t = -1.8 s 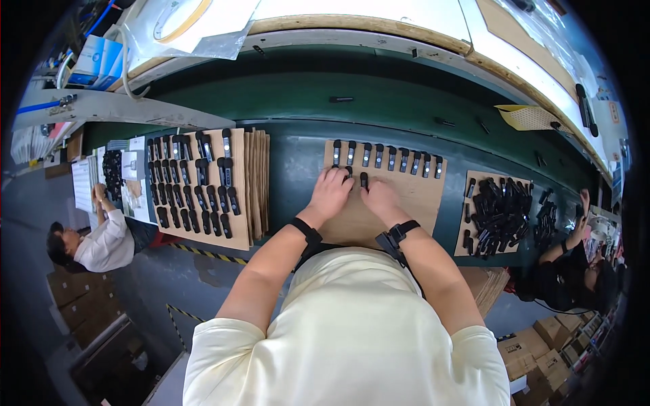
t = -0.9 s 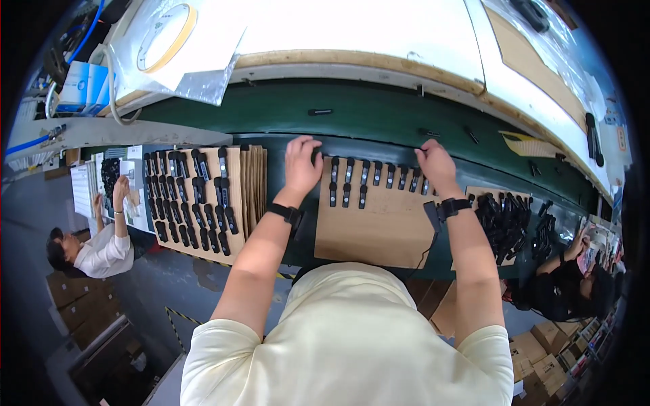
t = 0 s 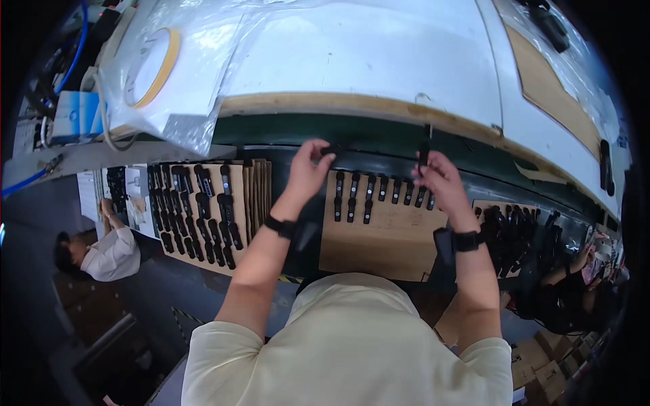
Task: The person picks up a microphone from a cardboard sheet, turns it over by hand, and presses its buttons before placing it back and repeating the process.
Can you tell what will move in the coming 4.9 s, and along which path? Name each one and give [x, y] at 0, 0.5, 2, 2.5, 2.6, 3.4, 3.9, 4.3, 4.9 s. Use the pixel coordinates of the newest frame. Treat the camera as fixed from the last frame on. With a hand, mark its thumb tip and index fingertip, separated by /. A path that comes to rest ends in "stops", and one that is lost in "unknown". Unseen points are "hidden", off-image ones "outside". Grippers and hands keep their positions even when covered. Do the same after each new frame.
small black clip-on microphone: [331, 150] [387, 353] [392, 262] [381, 208] stops
small black clip-on microphone: [424, 154] [429, 328] [404, 269] [398, 271] [397, 271] [385, 275] [384, 325] [385, 337] [388, 327]
left hand: [329, 159]/[325, 147] [380, 293]/[384, 279] [366, 258]/[368, 244] [330, 218]/[323, 206] [332, 219]/[325, 206] [375, 272]/[377, 255] [373, 309]/[380, 306] [377, 320]/[382, 314] [374, 317]/[380, 308]
right hand: [419, 170]/[417, 160] [397, 292]/[407, 280] [395, 255]/[401, 244] [375, 216]/[386, 206] [375, 215]/[386, 206] [387, 266]/[390, 255] [396, 307]/[399, 301] [395, 316]/[400, 315] [394, 314]/[402, 307]

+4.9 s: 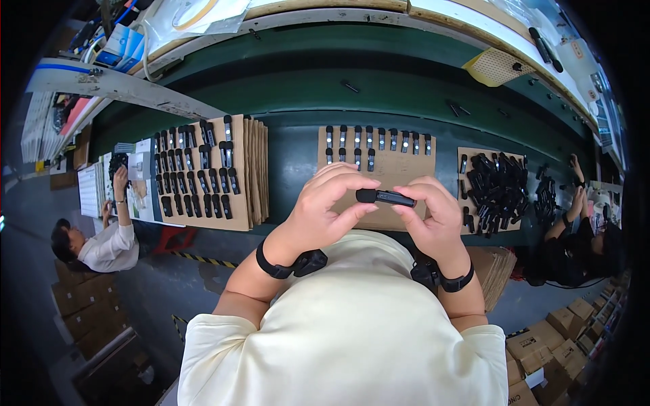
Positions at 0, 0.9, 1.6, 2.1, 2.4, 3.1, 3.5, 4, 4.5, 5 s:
small black clip-on microphone: [386, 198] [384, 174] [383, 162] stops
small black clip-on microphone: [349, 86] [349, 86] [349, 86] [336, 83] [330, 82] [321, 80] [355, 100] [489, 127] [487, 263] [449, 285]
small black clip-on microphone: [453, 109] [453, 109] [453, 109] hidden hidden hidden [458, 158] [459, 187] [454, 194] [454, 194]
left hand: [371, 208]/[374, 186] [332, 177]/[331, 167] [303, 146]/[301, 143] [303, 104]/[301, 93] [295, 108]/[295, 101] [281, 124]/[277, 126] [301, 142]/[300, 141] [360, 169]/[359, 154] [384, 214]/[384, 193] [385, 226]/[396, 211]
right hand: [393, 210]/[397, 188] [384, 183]/[390, 179] [393, 157]/[400, 158] [421, 120]/[427, 114] [421, 119]/[425, 116] [405, 109]/[410, 99] [445, 174]/[454, 161] [447, 185]/[458, 171] [407, 217]/[415, 195] [403, 232]/[410, 211]

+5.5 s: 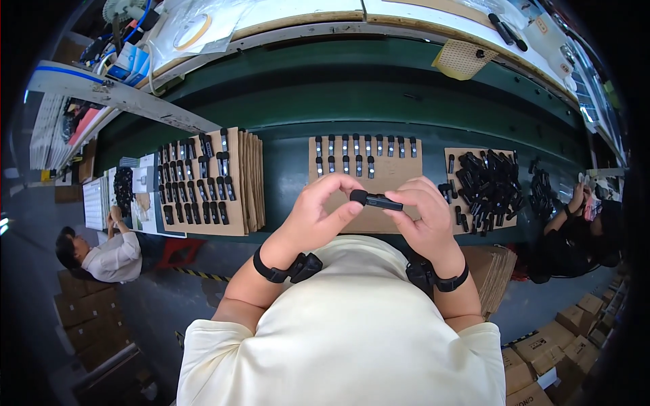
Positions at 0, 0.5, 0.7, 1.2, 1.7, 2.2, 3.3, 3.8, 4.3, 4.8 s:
small black clip-on microphone: [376, 200] [372, 185] [383, 172] [384, 165] stops
small black clip-on microphone: [412, 96] [412, 96] [412, 96] [412, 96] [412, 96] [368, 99] [265, 240] [274, 253] [288, 251] [279, 264]
left hand: [363, 213]/[361, 193] [359, 190]/[357, 178] [337, 184]/[335, 174] [308, 183]/[305, 179] [303, 200]/[282, 168] [307, 185]/[291, 168] [317, 187]/[308, 180] [324, 192]/[316, 185] [339, 194]/[330, 188] [354, 209]/[350, 197]
right hand: [387, 210]/[391, 196] [380, 196]/[381, 185] [385, 185]/[390, 179] [381, 176]/[389, 175] [391, 125]/[396, 120] [390, 107]/[389, 99] [334, 165]/[324, 156] [341, 169]/[330, 156] [357, 171]/[348, 159] [370, 192]/[365, 176]

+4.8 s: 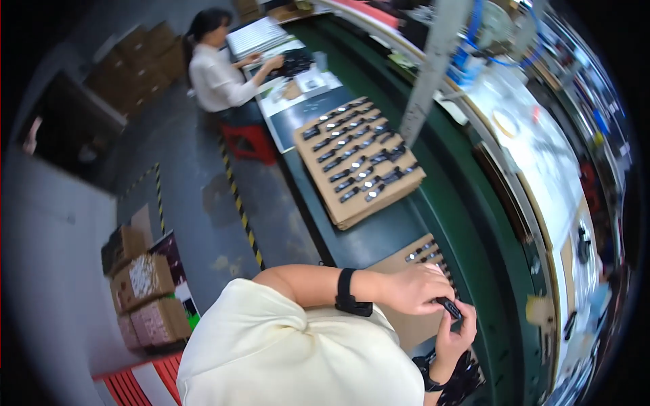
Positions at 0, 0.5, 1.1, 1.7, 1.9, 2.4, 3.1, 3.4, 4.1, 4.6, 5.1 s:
small black clip-on microphone: [449, 307] [459, 310] [465, 313] [437, 313] [438, 310] stops
small black clip-on microphone: hidden hidden [501, 308] [501, 308] [501, 308] [501, 308] [501, 303] [501, 301] [520, 327] [532, 331] [529, 330]
left hand: [437, 310]/[446, 303] [432, 306]/[449, 301] [433, 310]/[442, 299] [417, 290]/[429, 282] [405, 269]/[415, 261] [406, 261]/[413, 253] [413, 250]/[416, 244] [427, 254]/[431, 248] [442, 299]/[454, 292] [445, 312]/[463, 308] [448, 315]/[462, 305]
right hand: [447, 311]/[458, 302] [441, 314]/[456, 308] [444, 318]/[458, 311] [426, 312]/[428, 315] [427, 309]/[428, 314] [430, 306]/[432, 312] [469, 298]/[475, 297] [471, 295]/[475, 294] [450, 311]/[462, 305] [452, 323]/[469, 318] [452, 329]/[467, 322]

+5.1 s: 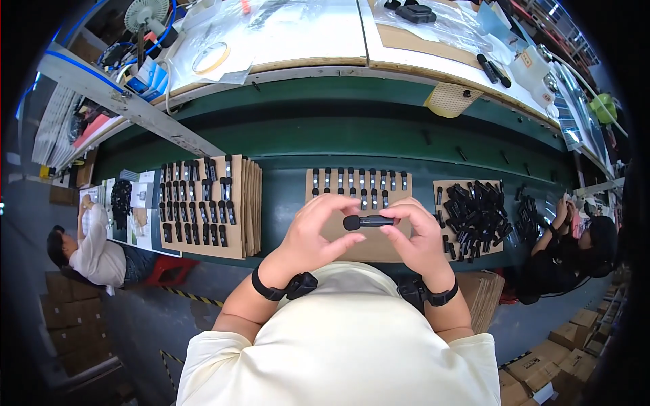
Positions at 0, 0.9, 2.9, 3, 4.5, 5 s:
small black clip-on microphone: [370, 221] [395, 211] hidden hidden [394, 197] [394, 197]
small black clip-on microphone: [427, 137] [427, 137] [367, 168] [365, 172] [375, 212] [405, 206]
left hand: [357, 233]/[355, 213] [334, 225]/[334, 213] [357, 201]/[359, 179] [357, 203]/[359, 182] [341, 216]/[343, 202] [325, 219]/[324, 211]
right hand: [381, 233]/[384, 213] [394, 219]/[398, 217] [380, 200]/[378, 182] [379, 203]/[377, 184] [376, 224]/[379, 216] [404, 212]/[409, 211]

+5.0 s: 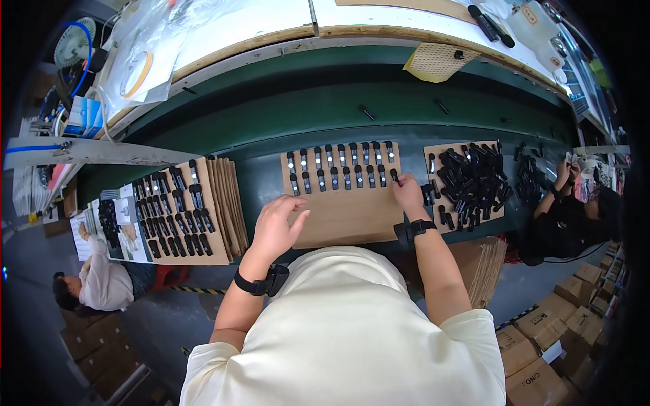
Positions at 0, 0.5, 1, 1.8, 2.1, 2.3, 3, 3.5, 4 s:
small black clip-on microphone: [367, 113] [367, 113] [343, 105] [225, 149] [227, 262] [244, 316] [275, 271] [294, 216] [301, 207]
left hand: [304, 214]/[302, 205] [306, 207]/[305, 198] [296, 202]/[296, 195] [310, 197]/[303, 174] [319, 232]/[312, 215] [321, 244]/[315, 232] [307, 233]/[300, 217] [299, 209]/[295, 205] [304, 203]/[298, 201]
right hand: [394, 183]/[400, 181] [391, 176]/[398, 175] [355, 127]/[361, 120] [331, 192]/[323, 175] [340, 229]/[331, 211] [342, 245]/[333, 226] [350, 233]/[340, 222] [383, 208]/[377, 196] [390, 201]/[385, 195]

